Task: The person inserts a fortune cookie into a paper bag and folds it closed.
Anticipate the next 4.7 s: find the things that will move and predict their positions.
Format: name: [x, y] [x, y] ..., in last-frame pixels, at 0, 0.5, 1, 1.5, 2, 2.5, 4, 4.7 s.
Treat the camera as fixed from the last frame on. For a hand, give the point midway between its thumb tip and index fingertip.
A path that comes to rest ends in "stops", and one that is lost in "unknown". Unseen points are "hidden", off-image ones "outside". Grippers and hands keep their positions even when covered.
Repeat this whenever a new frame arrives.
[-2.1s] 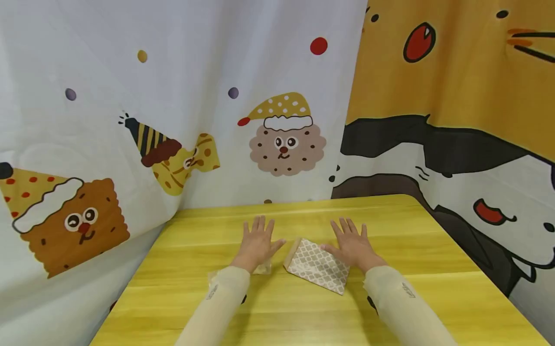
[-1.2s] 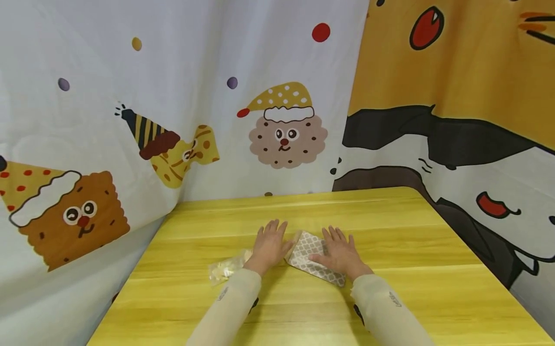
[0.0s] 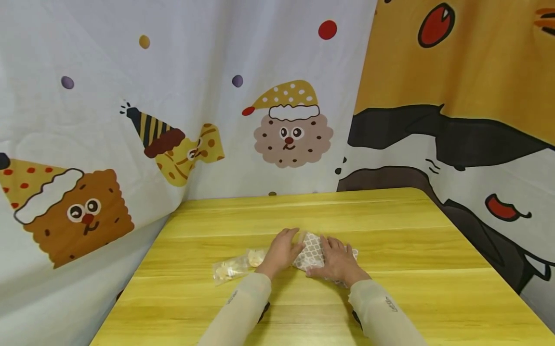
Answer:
left hand: [303, 237] [303, 244] [304, 254] [304, 258] [304, 258] [305, 256] [303, 252] [300, 258]

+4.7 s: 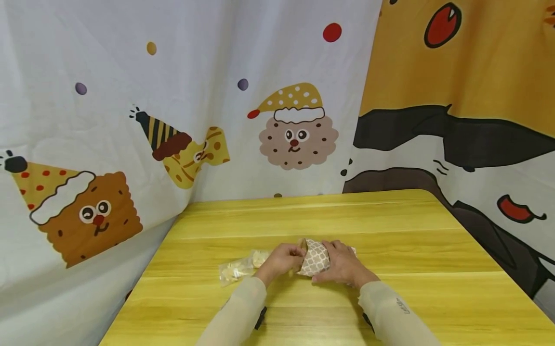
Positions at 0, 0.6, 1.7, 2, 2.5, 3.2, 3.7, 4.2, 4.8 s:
fortune cookie in clear wrapper: [261, 259] [261, 259] [261, 259] [261, 259] [261, 259] [266, 259] [272, 250] [286, 251] [298, 256]
left hand: [306, 260] [303, 264] [262, 247] [256, 247] [258, 256] [262, 260] [266, 252] [281, 252] [297, 258]

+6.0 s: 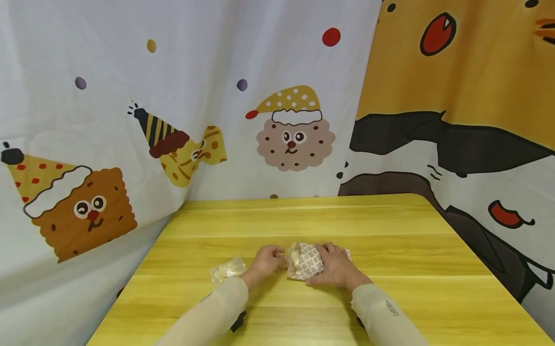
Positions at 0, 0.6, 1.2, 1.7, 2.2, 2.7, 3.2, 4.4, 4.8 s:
fortune cookie in clear wrapper: [228, 271] [228, 271] [228, 271] [228, 271] [228, 271] [228, 271] [230, 270] [230, 269] [238, 261]
left hand: [288, 258] [296, 257] [299, 256] [275, 246] [234, 244] [217, 265] [218, 271] [221, 274] [229, 265]

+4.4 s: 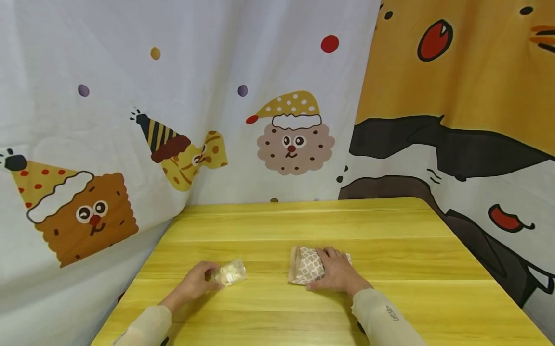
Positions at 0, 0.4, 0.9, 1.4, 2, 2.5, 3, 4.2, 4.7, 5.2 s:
patterned paper bag: [318, 267] [318, 267] [318, 268] [318, 267] [318, 267] [312, 269] [311, 269] [312, 258] [297, 254] [297, 250]
fortune cookie in clear wrapper: [230, 274] [238, 265] [270, 259] [288, 259] [290, 260] [289, 260] [289, 261] hidden hidden hidden
left hand: [222, 278] [230, 269] [263, 257] [282, 257] [289, 257] [293, 261] [284, 263] unknown
right hand: [314, 267] [313, 267] [313, 268] [313, 268] [313, 267] [308, 268] [306, 269] [306, 249] [304, 242] [303, 241]

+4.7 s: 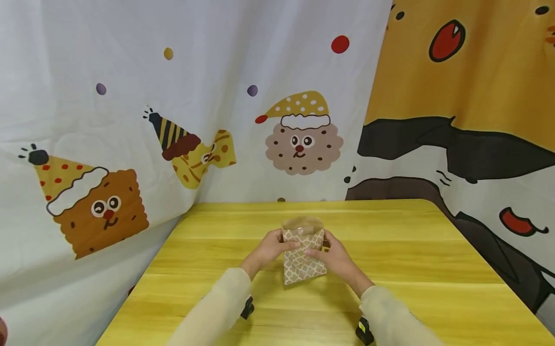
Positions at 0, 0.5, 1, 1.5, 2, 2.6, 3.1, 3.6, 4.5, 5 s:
patterned paper bag: [304, 253] [304, 249] [304, 252] [303, 254] [301, 248] [298, 250] [300, 248] [302, 253] [303, 264] [302, 266]
left hand: [302, 240] [304, 238] [300, 235] [298, 233] [299, 236] [297, 244] [297, 236] [290, 240] [288, 234] [293, 235]

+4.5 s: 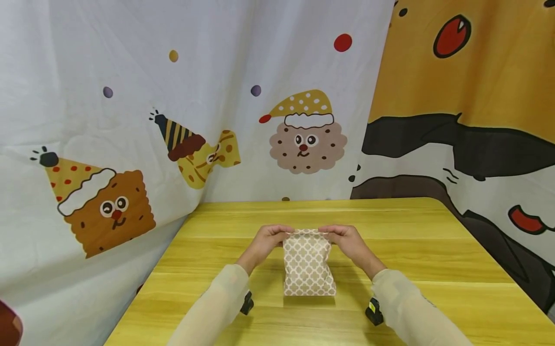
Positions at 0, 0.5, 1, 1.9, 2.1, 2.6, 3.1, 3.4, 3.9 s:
patterned paper bag: [308, 262] [307, 264] [307, 269] [303, 270] [302, 272] [294, 267] [301, 270] [302, 274] [309, 273]
left hand: [293, 233] [297, 234] [302, 240] [297, 242] [295, 244] [286, 241] [301, 239] [303, 243] [291, 246]
right hand: [324, 233] [318, 230] [308, 240] [319, 242] [321, 244] [322, 235] [311, 240] [309, 241] [317, 241]

